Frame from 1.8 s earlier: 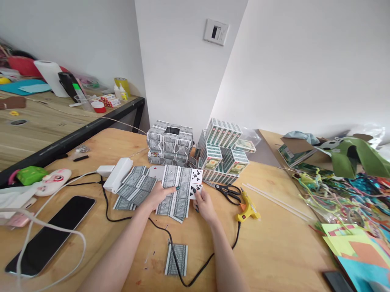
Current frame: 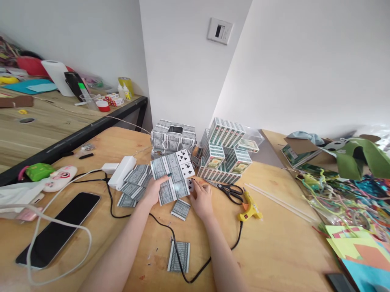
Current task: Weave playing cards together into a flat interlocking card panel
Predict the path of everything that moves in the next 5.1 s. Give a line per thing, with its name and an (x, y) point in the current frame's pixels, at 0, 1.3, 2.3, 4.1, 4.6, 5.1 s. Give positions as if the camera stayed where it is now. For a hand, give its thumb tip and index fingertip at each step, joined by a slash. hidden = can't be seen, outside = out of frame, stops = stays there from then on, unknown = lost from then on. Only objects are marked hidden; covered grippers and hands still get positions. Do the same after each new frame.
woven playing card panel: (171, 176) (169, 173) (168, 172) (171, 172) (175, 173) (178, 171)
six of clubs card: (188, 170) (188, 167) (187, 167) (189, 168) (192, 169) (196, 168)
left hand: (170, 177)/(169, 170) (169, 175)/(167, 166) (169, 175)/(165, 166) (169, 176)/(169, 169) (169, 176)/(170, 170) (169, 173)/(179, 175)
right hand: (190, 193)/(191, 180) (201, 186)/(200, 190) (204, 187)/(201, 188) (201, 187)/(201, 188) (200, 187)/(201, 187) unknown

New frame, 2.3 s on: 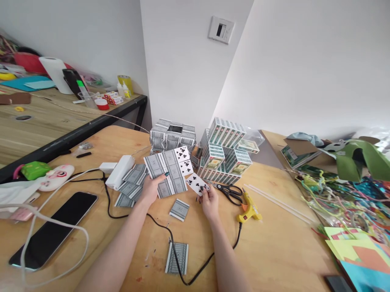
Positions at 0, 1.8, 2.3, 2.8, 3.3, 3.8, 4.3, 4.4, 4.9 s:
woven playing card panel: (167, 172) (170, 172) (174, 173) (178, 172) (178, 168) (178, 169) stops
six of clubs card: (186, 167) (188, 169) (192, 170) (195, 168) (196, 168) (196, 170) (195, 171) stops
left hand: (168, 175)/(165, 166) (168, 176)/(168, 169) (168, 177)/(170, 170) (168, 173)/(178, 175) (174, 186)/(174, 182) (176, 186)/(175, 182) (177, 186)/(176, 183) (177, 186)/(176, 183) (178, 187)/(174, 186)

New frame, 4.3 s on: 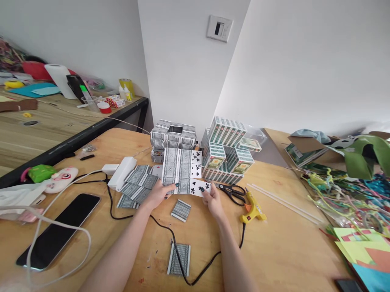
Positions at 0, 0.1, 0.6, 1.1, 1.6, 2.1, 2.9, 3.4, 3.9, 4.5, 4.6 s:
woven playing card panel: (179, 170) (179, 170) (180, 172) (181, 173) (179, 171) (181, 172) (182, 171) (191, 170) (205, 165) (197, 172) (194, 172)
six of clubs card: (196, 171) (196, 171) (197, 174) (198, 175) (196, 173) (197, 174) (199, 172) (212, 172) (218, 170) (203, 167) (197, 167)
five of clubs card: (200, 188) (201, 188) (198, 190) (198, 191) (196, 189) (195, 190) (198, 188) (213, 187) (218, 186) (213, 180) (207, 180)
four of clubs card: hidden hidden hidden hidden hidden hidden hidden (170, 182) (177, 178) (176, 180) (175, 181)
left hand: (177, 186)/(177, 183) (178, 186)/(177, 183) (178, 187)/(175, 186) (180, 188)/(176, 187) (178, 185)/(176, 184) (180, 187)/(177, 184) (181, 185)/(180, 180) (167, 176)/(173, 175) (179, 185)/(178, 177) (176, 183)/(178, 173) (175, 183)/(177, 174)
right hand: (202, 189)/(205, 186) (202, 189)/(205, 186) (200, 190)/(200, 186) (197, 190)/(197, 187) (197, 189)/(197, 193) (196, 190)/(196, 196) (196, 190)/(197, 195) (203, 189)/(203, 198) (210, 186)/(208, 193) (208, 188)/(209, 192) (204, 188)/(206, 192)

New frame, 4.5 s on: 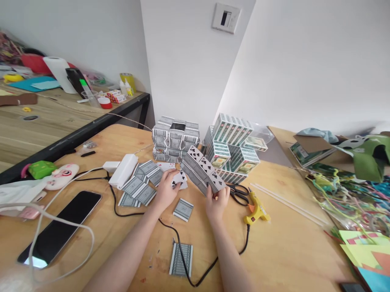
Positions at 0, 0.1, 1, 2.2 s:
woven playing card panel: (200, 171) (197, 170) (212, 170) (211, 171)
six of clubs card: (206, 165) (201, 166) (231, 175) (230, 175)
five of clubs card: (216, 179) (210, 179) (227, 192) (227, 192)
left hand: (178, 182)/(180, 172) (177, 181)/(180, 172) (176, 179)/(175, 175) (182, 184)/(180, 183)
right hand: (211, 187)/(212, 192) (207, 187)/(209, 192) (203, 189)/(204, 181) (203, 188)/(203, 186)

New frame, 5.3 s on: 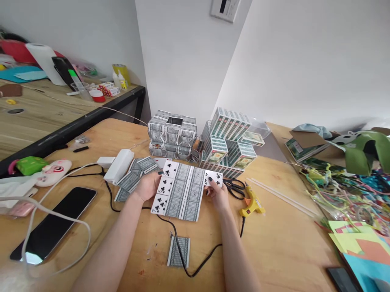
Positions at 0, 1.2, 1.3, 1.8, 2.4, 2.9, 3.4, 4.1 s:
woven playing card panel: (182, 191) (177, 198) (177, 198) (177, 198) (178, 198) (181, 198) (182, 195) (197, 196)
six of clubs card: (165, 186) (160, 194) (160, 194) (162, 195) (162, 195) (165, 194) (165, 192) (184, 195)
five of clubs card: (170, 169) (166, 174) (167, 174) (168, 175) (168, 175) (169, 174) (169, 174) (190, 175)
four of clubs card: (213, 179) (208, 183) (207, 184) (206, 184) (206, 184) (208, 182) (208, 180) (222, 179)
left hand: (162, 174)/(170, 176) (176, 181)/(173, 183) (176, 181)/(175, 181) (177, 182)/(177, 181) (178, 182)/(177, 181) (179, 181)/(178, 181) (170, 169)/(177, 171) (178, 182)/(174, 168)
right hand: (210, 180)/(209, 182) (205, 184)/(206, 189) (205, 184)/(205, 190) (203, 184)/(204, 191) (202, 183)/(205, 190) (211, 179)/(206, 189) (214, 179)/(207, 189) (216, 183)/(215, 179)

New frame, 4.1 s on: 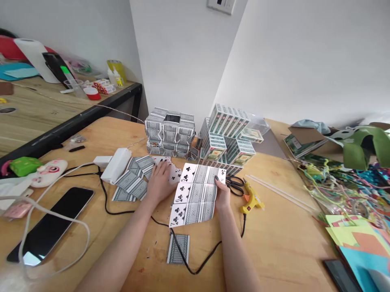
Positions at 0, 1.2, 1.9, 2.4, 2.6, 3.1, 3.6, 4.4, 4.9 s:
woven playing card panel: (196, 194) (186, 197) (185, 186) (177, 181) (175, 180) stops
six of clubs card: (183, 193) (169, 198) (169, 185) (160, 179) (159, 179) (158, 178) (157, 177) (157, 180) (157, 181)
five of clubs card: (189, 173) (168, 181) (172, 167) (163, 162) (161, 162) stops
four of clubs card: (221, 176) (209, 175) (211, 170) (202, 165) stops
three of clubs card: (175, 174) hidden hidden (210, 175) (209, 178) (205, 180) (204, 180) (202, 182) (202, 183)
left hand: (177, 180)/(173, 167) (178, 177)/(184, 170) (178, 177)/(176, 177) (170, 172)/(170, 170) (168, 171)/(167, 169) (167, 171)/(166, 168) (159, 163)/(165, 166) (168, 172)/(167, 168) (169, 173)/(168, 168)
right hand: (215, 180)/(214, 177) (202, 178)/(199, 181) (212, 176)/(206, 177) (212, 179)/(214, 178) (211, 181)/(214, 180) (207, 182)/(210, 183) (206, 182)/(209, 181) (205, 185)/(207, 184) (203, 186)/(205, 184)

